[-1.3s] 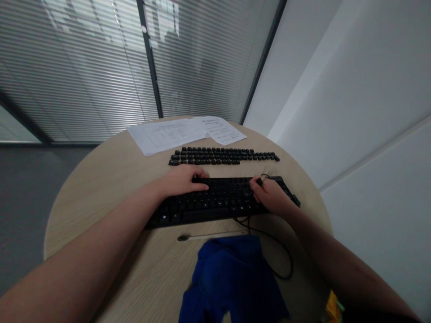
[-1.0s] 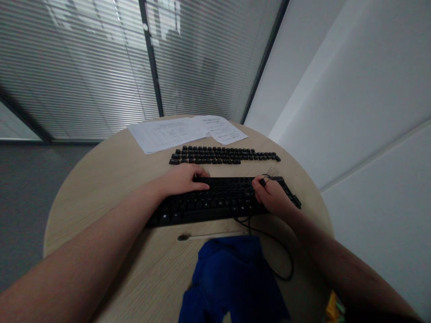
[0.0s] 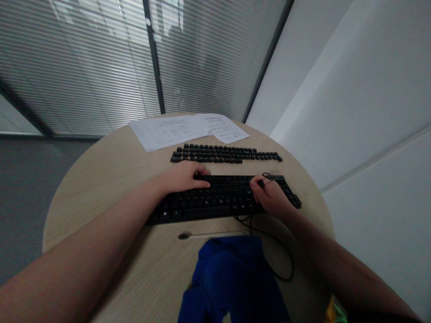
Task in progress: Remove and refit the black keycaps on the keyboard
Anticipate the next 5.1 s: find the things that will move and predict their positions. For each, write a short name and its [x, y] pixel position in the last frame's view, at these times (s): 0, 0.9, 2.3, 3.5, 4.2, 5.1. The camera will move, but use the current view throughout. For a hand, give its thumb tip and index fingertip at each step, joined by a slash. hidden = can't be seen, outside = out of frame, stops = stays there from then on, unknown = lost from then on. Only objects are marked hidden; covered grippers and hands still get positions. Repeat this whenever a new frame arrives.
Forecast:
wire keycap puller with black handle: [261, 183] [279, 175] [260, 183] [271, 180] [269, 192] [269, 194]
wide black keycap: hidden hidden [247, 192] [243, 178] [252, 187] [253, 184]
left hand: [207, 184]/[208, 180] [207, 184]/[208, 179] [242, 198]/[247, 194] [241, 178]/[237, 173] [247, 183]/[247, 182] [244, 181]/[247, 181]
right hand: [250, 183]/[253, 191] [268, 170]/[269, 180] [254, 174]/[254, 183] [265, 165]/[268, 182] [259, 187]/[247, 185] [258, 184]/[247, 188]

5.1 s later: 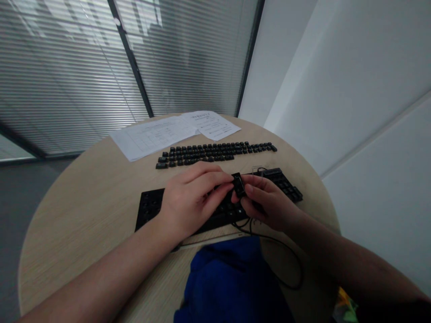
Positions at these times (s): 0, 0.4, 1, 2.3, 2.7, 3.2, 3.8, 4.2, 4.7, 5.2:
wire keycap puller with black handle: [258, 194] [257, 194] [255, 195] [257, 198] [286, 171] [271, 178] [266, 188] stops
wide black keycap: [238, 186] [237, 184] [236, 195] [239, 195] [266, 161] [251, 180] [249, 191] stops
left hand: [228, 183]/[231, 183] [226, 185]/[234, 177] [227, 188]/[230, 192] [227, 190]/[230, 192] [211, 187]/[215, 188] [202, 205]/[212, 190] [206, 204]/[213, 191] [211, 202]/[215, 192] [211, 202]/[213, 193] [205, 203]/[212, 194]
right hand: [244, 185]/[234, 190] [241, 185]/[231, 183] [236, 196]/[229, 193] [240, 193]/[227, 189] [267, 161]/[256, 156] [255, 185]/[250, 183] [252, 196]/[248, 195] [254, 194]/[246, 196] [252, 194]/[248, 199] [257, 195]/[248, 192]

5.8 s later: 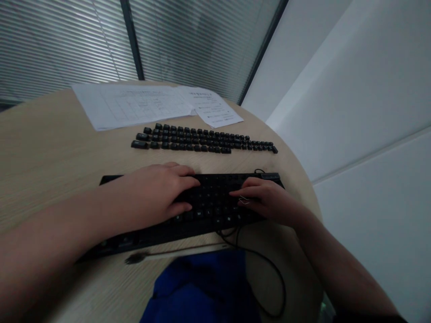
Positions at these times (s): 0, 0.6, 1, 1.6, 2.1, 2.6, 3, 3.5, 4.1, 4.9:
wire keycap puller with black handle: [252, 202] [252, 204] [264, 198] [275, 192] [290, 184] [277, 170] [265, 157] [256, 193] [269, 208] [269, 202]
wide black keycap: hidden hidden [250, 187] [267, 180] [273, 171] [241, 150] [242, 147] [224, 178] [234, 192] [239, 189]
left hand: [188, 203]/[199, 189] [189, 205]/[199, 191] [189, 205]/[199, 191] [186, 204]/[199, 192] [182, 202]/[197, 189] [183, 204]/[198, 189] [199, 185]/[202, 184] [207, 189]/[208, 187] [214, 201]/[215, 194] [210, 202]/[211, 194]
right hand: [240, 202]/[229, 196] [244, 199]/[237, 198] [254, 188]/[248, 186] [265, 174]/[253, 175] [275, 164]/[260, 163] [241, 155]/[240, 152] [242, 146]/[238, 148] [216, 190]/[221, 177] [231, 205]/[231, 185] [241, 200]/[237, 181]

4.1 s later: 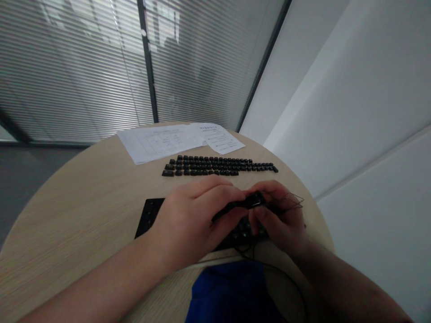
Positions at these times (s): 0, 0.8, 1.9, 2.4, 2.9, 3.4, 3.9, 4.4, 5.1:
wire keycap puller with black handle: [276, 209] [276, 206] [273, 209] [269, 206] [268, 212] [272, 214] [272, 222] stops
wide black keycap: [253, 200] [256, 198] [250, 201] [246, 197] [248, 202] [251, 205] [256, 215] [256, 213] [252, 209]
left hand: [242, 205]/[243, 201] [240, 207]/[241, 201] [239, 207]/[242, 205] [232, 202]/[234, 202] [229, 206]/[232, 212] [234, 211]/[240, 217] [245, 211]/[250, 212] [243, 212]/[253, 208] [242, 210]/[250, 209]
right hand: [251, 210]/[251, 196] [258, 205]/[253, 194] [247, 208]/[250, 199] [243, 203]/[248, 196] [244, 211]/[248, 200] [247, 216]/[252, 202] [249, 224]/[250, 209] [249, 219]/[249, 204] [247, 216]/[245, 202]

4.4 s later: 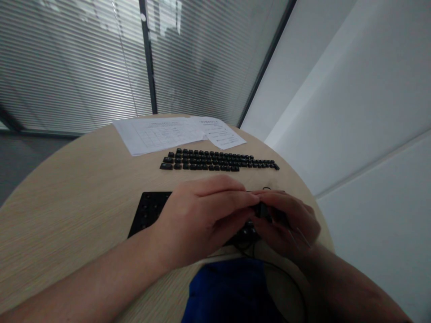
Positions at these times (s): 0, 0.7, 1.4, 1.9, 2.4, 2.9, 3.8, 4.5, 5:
wire keycap puller with black handle: [280, 218] [280, 217] [275, 196] [276, 207] [277, 208] [277, 210] [270, 206] [273, 224] [276, 223]
wide black keycap: [261, 210] [256, 205] [248, 187] [254, 192] [258, 194] [258, 194] [247, 193] [252, 217] [252, 217]
left hand: [247, 208]/[259, 204] [245, 206]/[254, 206] [242, 196]/[243, 184] [247, 199]/[251, 192] [246, 202]/[253, 195] [248, 202]/[251, 201] [236, 196]/[240, 193] [236, 212]/[242, 221] [237, 214]/[242, 223]
right hand: [252, 216]/[253, 200] [249, 213]/[249, 198] [254, 194]/[245, 175] [259, 201]/[251, 185] [258, 204]/[259, 191] [256, 205]/[257, 192] [248, 199]/[244, 182] [247, 215]/[243, 211] [247, 217]/[245, 212]

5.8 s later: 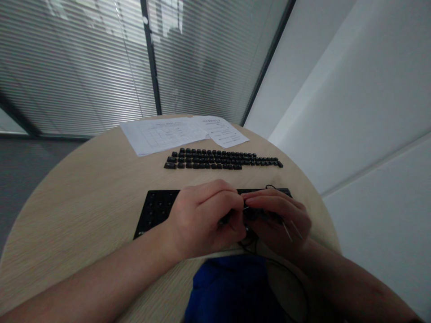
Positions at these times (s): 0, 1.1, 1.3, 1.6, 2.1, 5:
wire keycap puller with black handle: [277, 218] [278, 227] [280, 222] [282, 221] [277, 217] hidden
left hand: [235, 209]/[241, 215] [235, 217]/[243, 223] [238, 218]/[248, 222] [240, 222]/[247, 225] [238, 217]/[247, 221] unknown
right hand: [247, 214]/[245, 209] [251, 224]/[249, 215] [251, 224]/[252, 213] [245, 225]/[251, 214] [239, 224]/[249, 211] unknown

